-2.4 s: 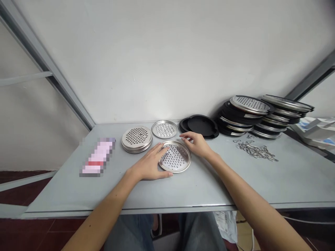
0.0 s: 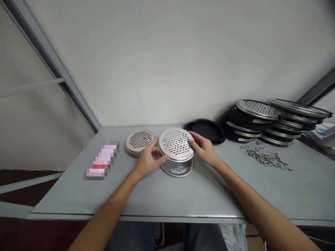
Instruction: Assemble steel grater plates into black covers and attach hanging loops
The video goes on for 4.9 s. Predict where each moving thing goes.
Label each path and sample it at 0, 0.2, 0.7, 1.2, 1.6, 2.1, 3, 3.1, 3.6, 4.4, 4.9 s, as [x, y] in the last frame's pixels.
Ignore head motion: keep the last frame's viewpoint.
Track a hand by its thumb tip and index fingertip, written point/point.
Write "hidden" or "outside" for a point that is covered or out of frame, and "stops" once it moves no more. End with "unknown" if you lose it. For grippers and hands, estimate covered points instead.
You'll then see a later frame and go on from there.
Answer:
round steel dish with cream underside: [177, 167] [177, 167] [177, 167] [177, 167] [177, 167] [177, 167] [177, 167] [177, 167] [179, 166] [185, 156] [187, 142]
perforated steel grater lid: [176, 144] [177, 146] [177, 151] [177, 157] [177, 158] [176, 158] [176, 158] [177, 158] [178, 159] [181, 151] hidden
left hand: [169, 155]/[158, 135] [171, 161]/[159, 136] [172, 165]/[167, 142] [171, 173]/[167, 149] [169, 175]/[166, 153] [169, 175]/[166, 150] [170, 171]/[167, 152] [170, 171]/[167, 153] [172, 171]/[167, 150] [173, 161]/[170, 150] [175, 150]/[176, 150]
right hand: [189, 140]/[187, 132] [190, 143]/[186, 135] [189, 166]/[184, 141] [190, 172]/[184, 146] [190, 174]/[184, 146] [191, 175]/[184, 146] [191, 176]/[185, 146] [189, 174]/[185, 145] [184, 172]/[180, 147] [188, 160]/[184, 148] [194, 143]/[193, 139]

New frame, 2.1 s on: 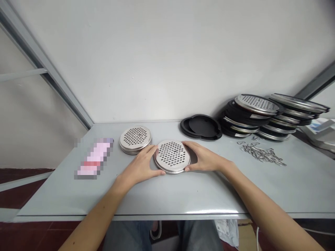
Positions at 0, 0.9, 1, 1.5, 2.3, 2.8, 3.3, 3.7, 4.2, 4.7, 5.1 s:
round steel dish with cream underside: [172, 166] [172, 166] [172, 166] [174, 165] [177, 153] [182, 140] [178, 142] [176, 142] [174, 137] [171, 145] [178, 164]
perforated steel grater lid: [172, 155] [172, 155] [172, 155] [174, 156] [176, 147] hidden hidden hidden hidden hidden hidden
left hand: [164, 173]/[162, 147] [166, 168]/[163, 149] [166, 168]/[163, 150] [167, 169]/[163, 147] [169, 159]/[166, 147] [171, 147]/[172, 147] [166, 141]/[168, 150] [169, 145]/[170, 149] [166, 143]/[169, 144] [159, 136]/[164, 139] [170, 148]/[174, 156]
right hand: [186, 172]/[180, 143] [187, 173]/[181, 143] [185, 171]/[181, 141] [180, 169]/[176, 143] [184, 158]/[180, 145] [190, 139]/[189, 135] [188, 140]/[183, 137] [187, 139]/[181, 138] [187, 144]/[181, 142] [186, 146]/[178, 145] [187, 148]/[179, 146]

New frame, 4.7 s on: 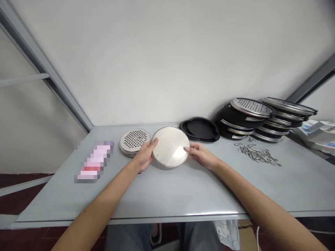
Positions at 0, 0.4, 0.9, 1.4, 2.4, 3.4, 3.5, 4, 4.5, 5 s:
round steel dish with cream underside: [171, 147] [178, 166] [177, 145] [168, 138] [137, 143] stops
perforated steel grater lid: hidden hidden hidden [167, 132] [136, 137] stops
left hand: [159, 139]/[164, 142] [170, 150]/[173, 158] [166, 148]/[169, 142] [154, 146]/[161, 137] [135, 150]/[138, 141] [149, 133]/[141, 125] [151, 135]/[143, 127] [150, 135]/[143, 127] [140, 128]/[141, 129] [169, 157]/[169, 163]
right hand: [185, 148]/[178, 147] [187, 150]/[179, 149] [193, 142]/[187, 136] [188, 146]/[187, 132] [185, 149]/[182, 144] [186, 150]/[183, 145] [186, 149]/[182, 145] [187, 147]/[185, 142] [199, 137]/[199, 131] [209, 133]/[209, 131]

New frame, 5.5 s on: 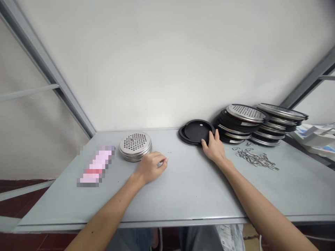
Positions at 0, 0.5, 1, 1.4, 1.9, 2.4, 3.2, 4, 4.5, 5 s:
round steel dish with cream underside: [136, 147] [136, 147] [136, 147] [136, 147] [136, 147] [136, 147] [136, 147] [137, 147] [144, 145] [170, 162]
perforated steel grater lid: [135, 142] [135, 142] [135, 142] [135, 142] [135, 142] [135, 142] [135, 142] [136, 143] [143, 141] [169, 158]
round black plastic cover: [199, 132] [205, 130] [175, 147] [173, 160] [173, 160] [176, 164] [177, 157] [175, 155] [175, 155] [180, 152]
left hand: [165, 159]/[165, 165] [166, 160]/[165, 166] [165, 159]/[163, 166] [171, 169]/[172, 160] [173, 175]/[175, 162] [166, 163]/[169, 152] [170, 167]/[168, 154] [143, 153]/[142, 140] [147, 151]/[150, 140] [164, 171]/[173, 164]
right hand: [202, 139]/[210, 131] [207, 136]/[214, 123] [186, 150]/[183, 139] [183, 153]/[180, 153] [183, 157]/[177, 147] [185, 153]/[181, 147] [189, 148]/[186, 147] [186, 151]/[182, 146] stops

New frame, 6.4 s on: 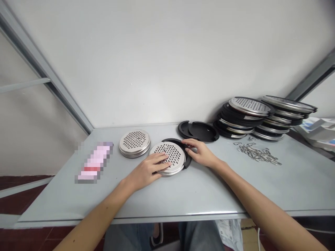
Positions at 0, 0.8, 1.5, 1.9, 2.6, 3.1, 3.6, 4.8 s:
round steel dish with cream underside: [168, 161] [168, 159] [165, 159] [166, 161] [173, 158] [173, 157] [173, 155] hidden
left hand: [161, 171]/[172, 165] [164, 171]/[173, 163] [153, 148]/[155, 149] [154, 151]/[154, 147] [175, 178]/[176, 159] [177, 175]/[177, 156] [175, 171]/[176, 154] [165, 152]/[165, 144]
right hand: [187, 149]/[180, 143] [185, 150]/[179, 143] [188, 149]/[180, 143] [187, 149]/[179, 143] [188, 148]/[181, 138] [189, 147]/[180, 141] [195, 156]/[180, 143] [186, 144]/[187, 152]

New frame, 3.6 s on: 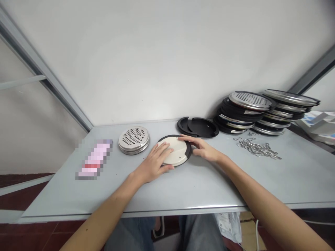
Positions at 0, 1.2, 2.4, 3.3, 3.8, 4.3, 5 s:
round steel dish with cream underside: [172, 151] hidden hidden hidden hidden hidden [180, 141]
round black plastic cover: [175, 149] [173, 149] [174, 149] [173, 151] [174, 153] [174, 155] [182, 139]
left hand: [174, 167]/[175, 150] [164, 148]/[164, 140] [157, 142]/[164, 141] [156, 144]/[162, 142] [157, 144]/[163, 144] [158, 145]/[164, 144] [160, 146]/[154, 132]
right hand: [194, 152]/[179, 139] [185, 140]/[186, 148] [185, 138]/[179, 135] [185, 142]/[177, 138] [185, 143]/[177, 138] [186, 142]/[177, 138] [184, 143]/[182, 144]

